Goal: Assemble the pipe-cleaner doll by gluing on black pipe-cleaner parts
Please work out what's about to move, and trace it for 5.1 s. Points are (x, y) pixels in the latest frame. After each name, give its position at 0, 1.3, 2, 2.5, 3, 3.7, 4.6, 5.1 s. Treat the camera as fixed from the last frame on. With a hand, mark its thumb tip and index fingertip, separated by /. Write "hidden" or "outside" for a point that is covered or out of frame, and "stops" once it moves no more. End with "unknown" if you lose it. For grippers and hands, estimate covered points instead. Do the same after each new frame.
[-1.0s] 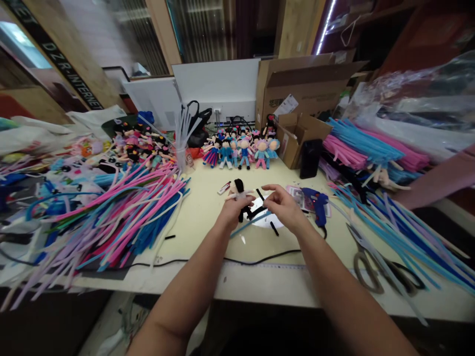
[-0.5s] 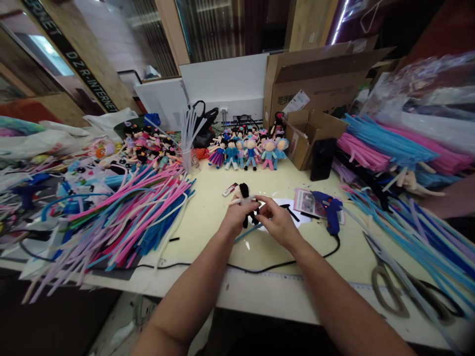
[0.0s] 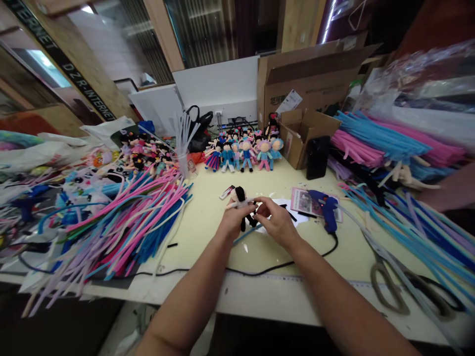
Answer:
black-haired pipe-cleaner doll: (242, 207) (245, 207) (259, 217) stops
left hand: (256, 206)/(247, 199) (258, 207)/(249, 200) (270, 220)/(267, 207) stops
right hand: (256, 216)/(253, 201) (258, 216)/(255, 205) (261, 214)/(260, 199) (262, 214)/(259, 199) (261, 215)/(259, 199) (262, 214)/(259, 199) (268, 204)/(264, 195) (261, 213)/(260, 201)

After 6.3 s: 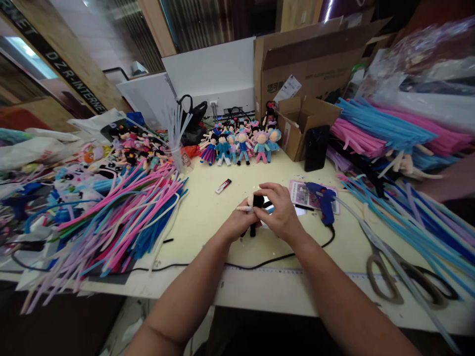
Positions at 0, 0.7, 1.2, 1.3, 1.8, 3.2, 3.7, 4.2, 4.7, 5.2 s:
left hand: (264, 215)/(262, 203) (264, 209)/(259, 205) (262, 210)/(259, 204) (262, 212)/(259, 204) (262, 216)/(262, 204) (262, 210)/(258, 205) stops
right hand: (258, 207)/(255, 195) (261, 201)/(260, 187) (257, 204)/(256, 197) (255, 206)/(254, 193) (257, 206)/(258, 197) (255, 205)/(256, 208) (259, 203)/(259, 201) (254, 206)/(255, 211) (258, 203)/(257, 204) (257, 207)/(257, 210)

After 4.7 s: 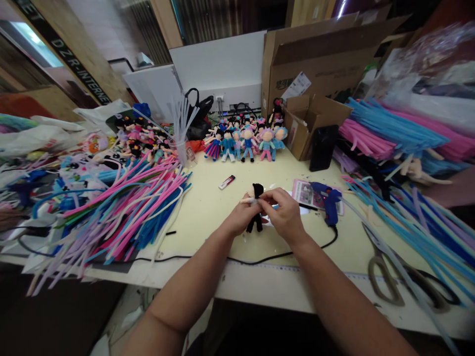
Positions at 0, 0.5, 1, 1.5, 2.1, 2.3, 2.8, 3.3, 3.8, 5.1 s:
black-haired pipe-cleaner doll: (256, 206) (254, 204) (256, 205) (254, 204) (249, 201) (247, 199) (249, 201) (255, 203) stops
left hand: (270, 205)/(266, 200) (266, 204)/(262, 199) (268, 203)/(264, 199) (267, 203)/(261, 198) (261, 200)/(260, 190) (258, 198)/(257, 187) (260, 199)/(258, 191) (264, 202)/(259, 198) (266, 207)/(262, 200) (265, 208)/(269, 196)
right hand: (263, 200)/(261, 201) (261, 204)/(262, 207) (262, 200)/(260, 202) (264, 200)/(261, 200) (275, 190)/(277, 191) (277, 189)/(281, 191) (271, 193)/(270, 193) (265, 197)/(264, 195) (259, 202)/(262, 206) (276, 191)/(275, 184)

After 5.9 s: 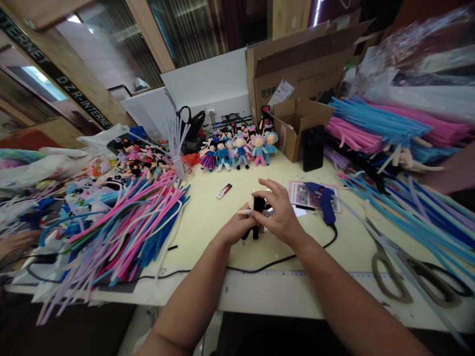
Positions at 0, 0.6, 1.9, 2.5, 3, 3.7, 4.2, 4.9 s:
black-haired pipe-cleaner doll: (256, 215) (256, 214) (254, 213) (255, 214) (253, 213) (255, 214) (250, 212) (244, 210)
left hand: (265, 219)/(264, 209) (263, 218)/(262, 210) (262, 215)/(262, 209) (263, 216)/(263, 207) (262, 215)/(263, 207) (263, 216)/(263, 209) (259, 213)/(262, 203) (254, 209)/(255, 202)
right hand: (255, 210)/(253, 196) (255, 210)/(253, 194) (257, 209)/(253, 193) (269, 193)/(264, 190) (264, 197)/(265, 191) (257, 208)/(255, 190) (261, 201)/(262, 189) (270, 193)/(272, 201)

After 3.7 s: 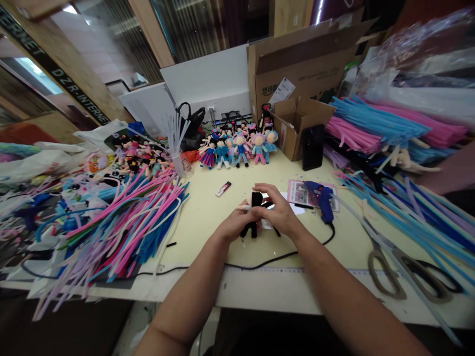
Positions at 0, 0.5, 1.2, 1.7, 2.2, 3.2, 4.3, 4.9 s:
black-haired pipe-cleaner doll: (255, 212) (250, 209) (244, 207) (239, 204) (239, 202) (246, 200) stops
blue hot glue gun: (324, 196) (324, 196) (324, 196) (324, 196) (327, 194) (291, 190) (286, 194) (286, 195)
left hand: (262, 214)/(262, 207) (259, 211)/(261, 201) (253, 206)/(255, 200) (247, 203)/(250, 195) (246, 204)/(249, 194) (250, 200)/(245, 198) (250, 200)/(251, 204) (251, 199)/(251, 204)
right hand: (256, 205)/(255, 188) (261, 199)/(261, 187) (270, 191)/(271, 199) (324, 215)/(331, 220) (315, 196)/(318, 199) (280, 197)/(276, 194) (278, 201)/(276, 201) (277, 202)/(278, 203)

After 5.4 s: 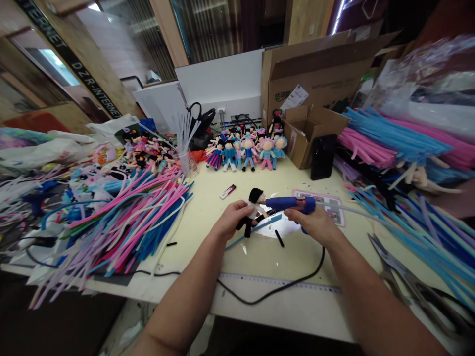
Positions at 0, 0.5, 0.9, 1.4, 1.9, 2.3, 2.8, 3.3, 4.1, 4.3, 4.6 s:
blue hot glue gun: (295, 204) (296, 204) (296, 204) (298, 203) (300, 203) (301, 201) (304, 200) stops
right hand: (284, 210)/(284, 212) (284, 210)/(285, 213) (284, 210)/(286, 212) (285, 209)/(286, 210) (286, 208)/(286, 209) (288, 207)/(287, 207) stops

